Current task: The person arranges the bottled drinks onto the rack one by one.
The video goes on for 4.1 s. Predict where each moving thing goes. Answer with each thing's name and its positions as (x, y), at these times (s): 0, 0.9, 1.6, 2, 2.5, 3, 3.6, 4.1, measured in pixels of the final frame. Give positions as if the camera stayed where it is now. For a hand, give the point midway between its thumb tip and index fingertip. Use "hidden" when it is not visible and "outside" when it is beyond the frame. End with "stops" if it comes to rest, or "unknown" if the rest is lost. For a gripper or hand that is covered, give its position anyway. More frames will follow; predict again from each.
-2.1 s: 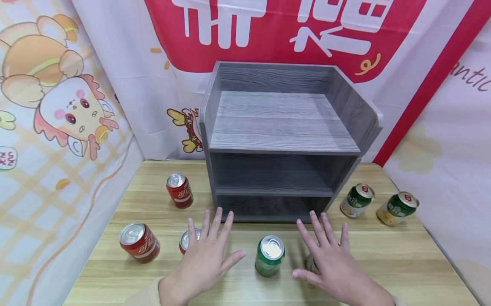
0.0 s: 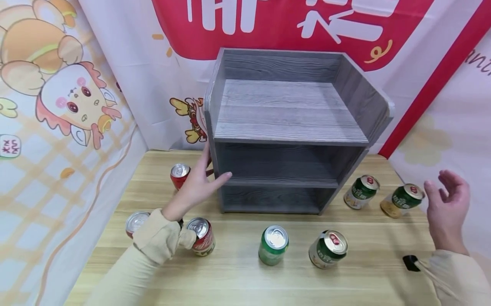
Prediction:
green and gold can: (402, 201) (402, 200) (402, 201) (401, 201) (402, 200) (403, 204) (409, 205) (419, 198)
right hand: (430, 175) (409, 190) (403, 190) (404, 191) (404, 190) (403, 192) (408, 195) (415, 185)

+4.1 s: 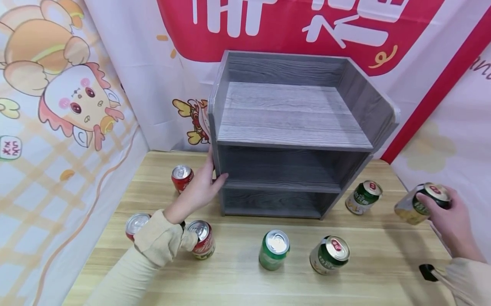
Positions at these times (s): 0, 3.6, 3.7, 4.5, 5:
green and gold can: (422, 204) hidden (425, 77) (335, 84) (293, 86)

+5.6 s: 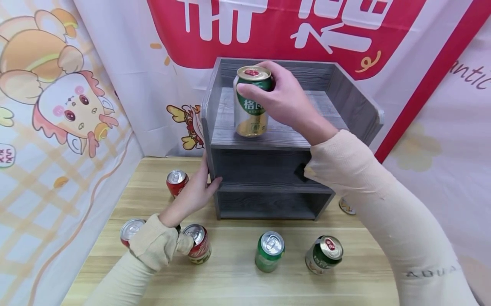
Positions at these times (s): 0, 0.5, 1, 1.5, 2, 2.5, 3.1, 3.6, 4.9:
green and gold can: (252, 101) (242, 105) (240, 105) (236, 104) (232, 103) stops
right hand: (241, 80) (231, 87) (228, 85) (225, 85) (221, 86) (219, 86) (220, 86) (230, 82) (334, 84)

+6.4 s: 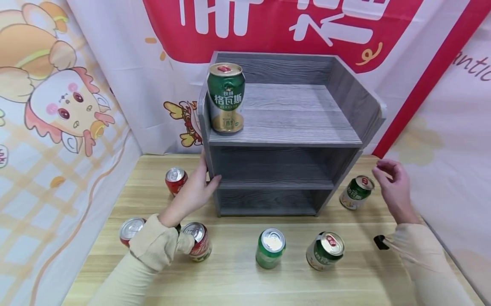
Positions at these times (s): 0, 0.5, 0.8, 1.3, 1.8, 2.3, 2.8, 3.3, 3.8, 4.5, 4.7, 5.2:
green and white can: (357, 193) (357, 193) (357, 193) (357, 193) (357, 193) (356, 193) (356, 193) (356, 194) (357, 196) (363, 196) (364, 195) (368, 195)
right hand: (372, 164) (362, 171) (362, 176) (357, 182) (357, 182) (356, 182) (355, 181) (355, 180) (356, 181) (362, 181) stops

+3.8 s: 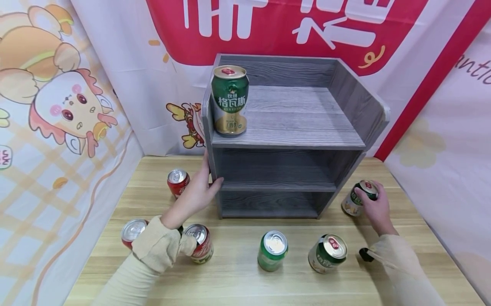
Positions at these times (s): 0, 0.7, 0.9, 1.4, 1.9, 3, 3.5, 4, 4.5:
green and white can: (360, 198) (366, 199) (366, 198) (371, 197) (375, 196) (391, 195) (399, 192) (398, 194) (395, 194)
right hand: (359, 184) (364, 183) (364, 183) (366, 182) (370, 180) (385, 176) (394, 173) (392, 174) (387, 174)

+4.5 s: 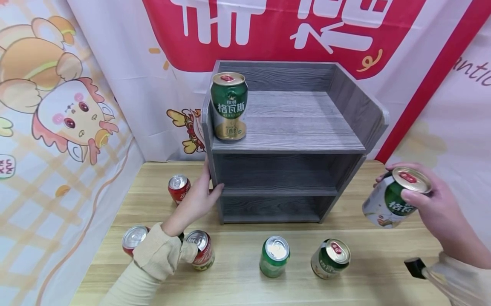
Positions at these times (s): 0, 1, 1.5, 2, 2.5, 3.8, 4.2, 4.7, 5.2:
green and white can: (395, 197) (375, 197) (357, 195) (337, 194) (317, 192) (314, 152) (313, 131) (308, 114) (298, 107)
right hand: (387, 177) (369, 177) (347, 177) (327, 176) (304, 174) (303, 128) (302, 104) (298, 86) (287, 80)

